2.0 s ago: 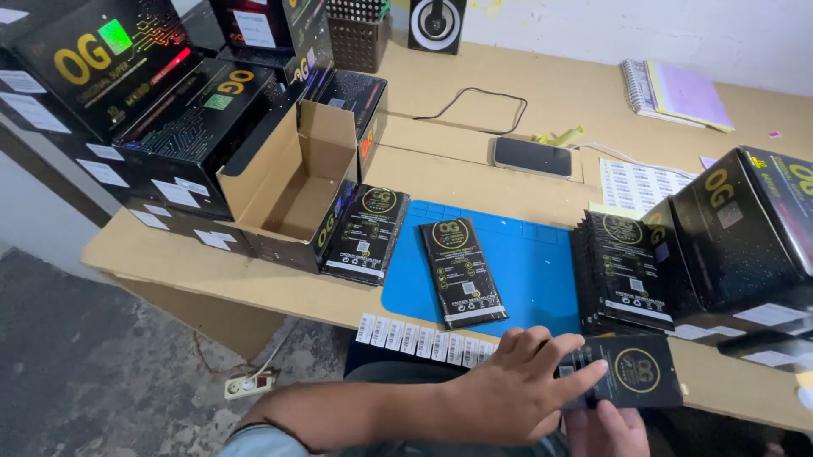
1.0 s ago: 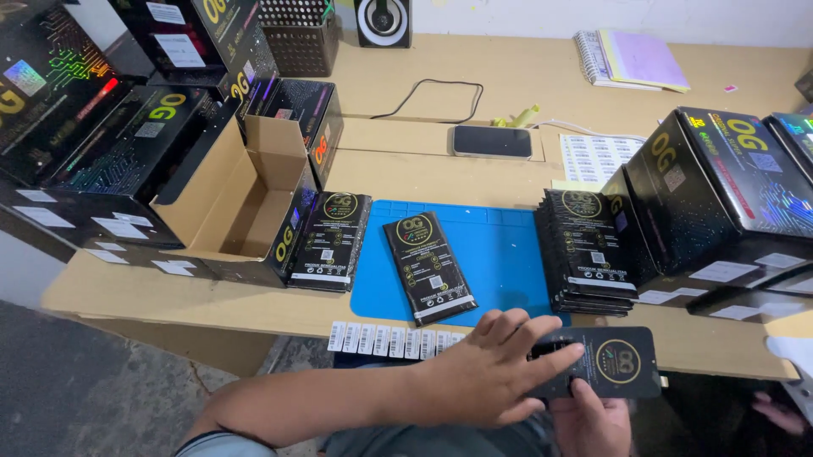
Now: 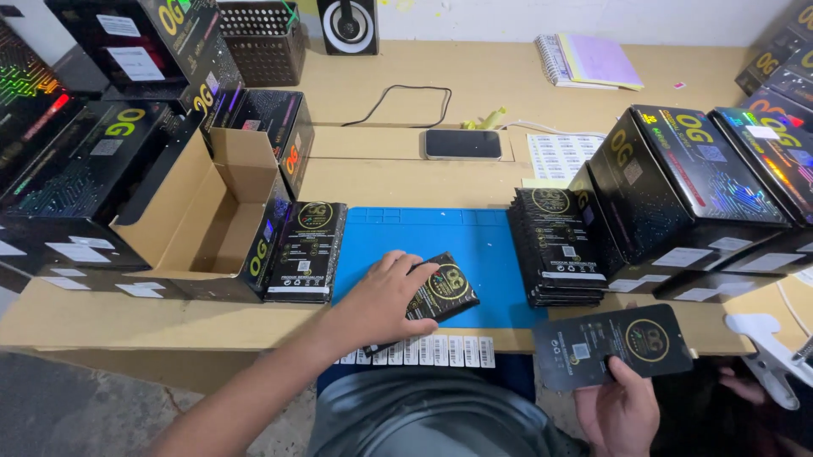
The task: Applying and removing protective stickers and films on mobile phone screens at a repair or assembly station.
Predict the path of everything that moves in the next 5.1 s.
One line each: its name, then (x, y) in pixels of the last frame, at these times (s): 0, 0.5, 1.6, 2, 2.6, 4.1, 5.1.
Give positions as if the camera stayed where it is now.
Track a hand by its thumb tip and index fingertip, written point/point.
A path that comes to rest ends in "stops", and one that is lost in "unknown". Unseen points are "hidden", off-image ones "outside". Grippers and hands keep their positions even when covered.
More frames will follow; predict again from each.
phone screen with printed film: (612, 347) (635, 345) (547, 348) hidden hidden hidden hidden
black OG pouch: (419, 302) (420, 322) (505, 360) (510, 307) (571, 238) (558, 234) (558, 234)
black OG pouch: (307, 248) (307, 248) (307, 248) (307, 248) (307, 248) (308, 251) (405, 290)
left hand: (435, 326)/(435, 266) (429, 356)/(462, 281) (512, 406)/(494, 296) (541, 358)/(467, 240) (375, 349)/(380, 311) (300, 306)/(313, 291) (347, 302)/(368, 291)
right hand: (620, 356)/(640, 313) (642, 357)/(659, 289) (563, 409)/(543, 316) (522, 377)/(523, 339) (585, 300)/(598, 260) (594, 306)/(603, 275) (475, 298)/(475, 299)

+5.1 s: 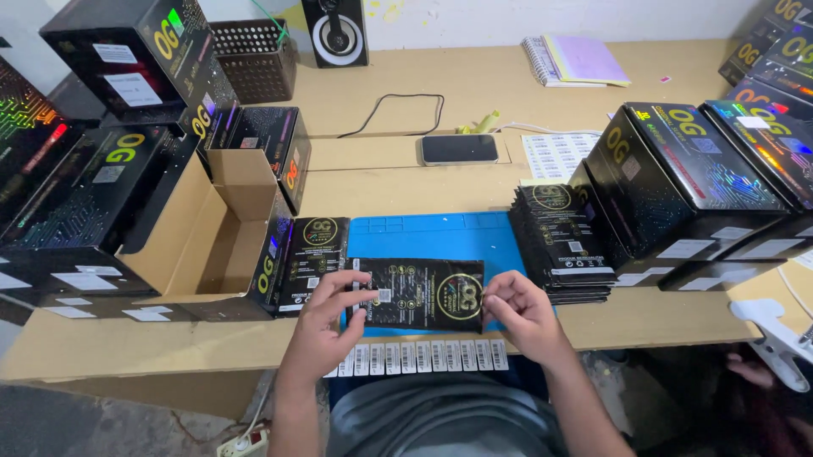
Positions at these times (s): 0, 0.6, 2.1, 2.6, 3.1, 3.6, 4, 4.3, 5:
black OG pouch: (417, 294) (421, 296) (369, 246) (379, 262) stops
phone screen with printed film and orange flex cable: hidden hidden (635, 330) (535, 358) (444, 274) (443, 276) (449, 284) (441, 282) (429, 274)
left hand: (361, 310)/(381, 297) (380, 321)/(386, 302) (373, 307)/(370, 278) (438, 350)/(487, 328) (432, 347)/(446, 282) (444, 362)/(448, 284) (447, 370)/(450, 284) (439, 371)/(444, 287) (428, 354)/(433, 277)
right hand: (487, 298)/(487, 299) (488, 301)/(491, 299) (702, 348)/(698, 328) (587, 318)/(599, 345) (522, 363)/(524, 371) (510, 433)/(475, 385) (498, 416)/(466, 379) (494, 439)/(452, 401) outside/(470, 454)

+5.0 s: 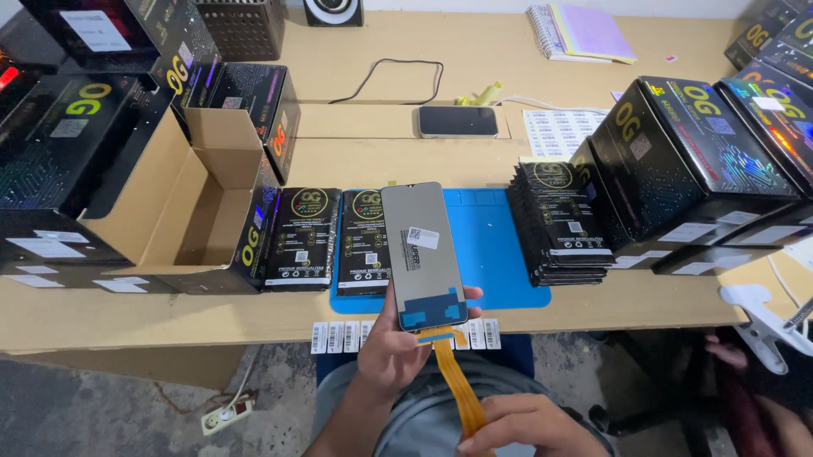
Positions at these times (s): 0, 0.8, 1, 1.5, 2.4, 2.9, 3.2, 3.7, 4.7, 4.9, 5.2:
phone screen with printed film and orange flex cable: (424, 256) (458, 277) (454, 279) (449, 277) (467, 319) (460, 331) (461, 331) (462, 325) (473, 300) (475, 302) (480, 305)
left hand: (421, 340)/(428, 258) (463, 348)/(458, 292) (461, 346)/(452, 288) (461, 341)/(458, 283) (497, 420)/(475, 319) unknown
right hand: outside/(462, 442) (490, 397)/(482, 349) (517, 391)/(502, 328) (501, 389)/(484, 348) (525, 432)/(532, 380) (528, 438)/(529, 421) (522, 424)/(526, 393) (536, 446)/(531, 422) (482, 391)/(487, 380) (493, 398)/(494, 386) (495, 397)/(496, 387)

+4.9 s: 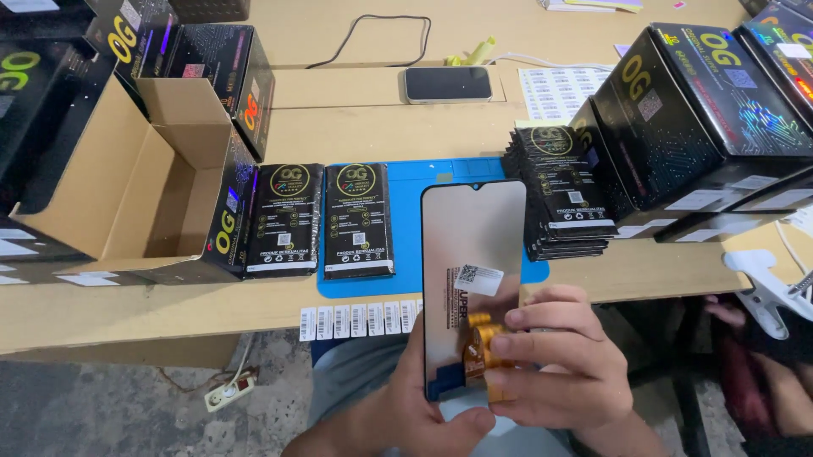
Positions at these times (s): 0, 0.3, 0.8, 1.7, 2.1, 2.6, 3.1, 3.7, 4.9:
phone screen with printed film and orange flex cable: (470, 289) (476, 292) (481, 295) (479, 288) (476, 273) (455, 246) (460, 247) (503, 260) (504, 286)
left hand: (489, 411)/(461, 292) (493, 411)/(467, 292) (497, 415)/(474, 294) (489, 402)/(470, 291) (476, 369)/(467, 279) (462, 318)/(442, 256) (473, 316)/(451, 258) (480, 330)/(489, 262) (474, 348)/(485, 335)
right hand: (491, 392)/(492, 379) (493, 390)/(494, 381) (489, 397)/(492, 380) (494, 396)/(489, 370) (512, 383)/(512, 347) (472, 348)/(508, 281) (483, 333)/(513, 270) (522, 318)/(503, 252) (559, 232)/(570, 228)

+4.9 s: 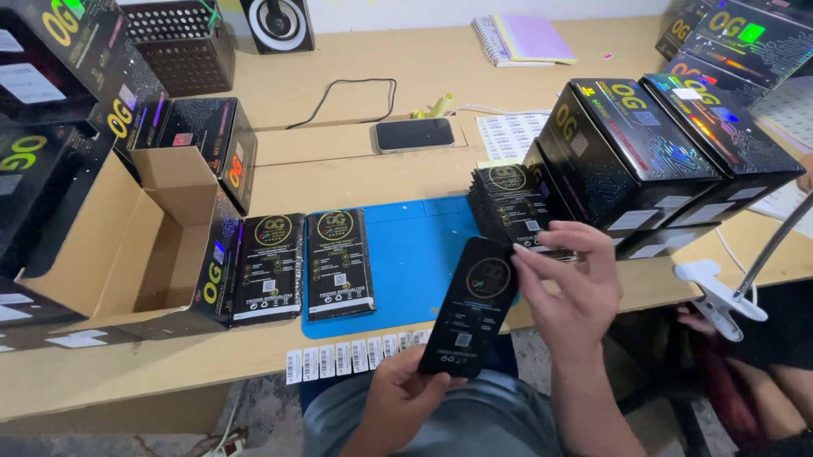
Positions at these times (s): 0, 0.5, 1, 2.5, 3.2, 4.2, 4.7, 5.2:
phone screen with printed film and orange flex cable: (473, 308) (417, 265) (386, 246) (447, 286) (462, 287) (444, 278) (428, 279) (419, 270)
left hand: (453, 371)/(463, 358) (413, 330)/(418, 336) (403, 303)/(402, 281) (421, 351)/(432, 327) (428, 363)/(434, 327) (448, 354)/(432, 324) (439, 345)/(433, 324) (434, 342)/(428, 318)
right hand: (513, 255)/(520, 251) (410, 412)/(408, 402) (406, 452)/(413, 451) (546, 240)/(552, 238) (495, 351)/(468, 297) (457, 357)/(449, 324) (467, 333)/(452, 311) (489, 312)/(442, 310)

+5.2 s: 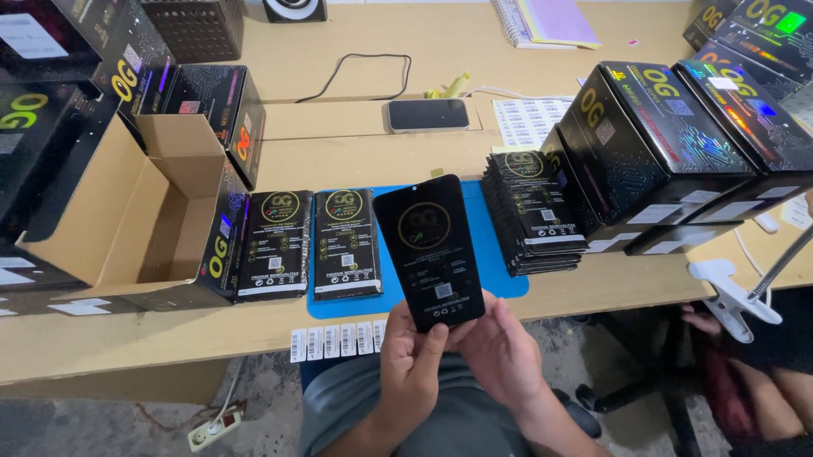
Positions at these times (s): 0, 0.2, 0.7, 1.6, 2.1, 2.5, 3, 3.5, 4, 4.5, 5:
phone screen with printed film and orange flex cable: (431, 254) (453, 260) (435, 276) (381, 270) (451, 298) (469, 311) (475, 315) (489, 326) (467, 308) (475, 294) (523, 316)
white barcode sticker: hidden hidden hidden (471, 323) (512, 302) (479, 286) (492, 291) (503, 294) (472, 275) hidden hidden
left hand: (443, 328)/(437, 303) (453, 334)/(449, 304) (456, 357)/(426, 278) (406, 341)/(419, 291) (441, 366)/(471, 328) (457, 375)/(476, 319) (466, 375)/(489, 324) (473, 392)/(501, 335) (456, 376)/(496, 341) (460, 354)/(468, 288) (504, 376)/(502, 304)
right hand: (500, 300)/(452, 296) (494, 319)/(462, 290) (459, 350)/(449, 313) (514, 358)/(483, 329) (519, 320)/(533, 324) (465, 287)/(502, 308) (479, 289)/(532, 311) (482, 294)/(544, 225) (530, 390)/(529, 374) (578, 349)/(506, 311) (510, 337)/(511, 302)

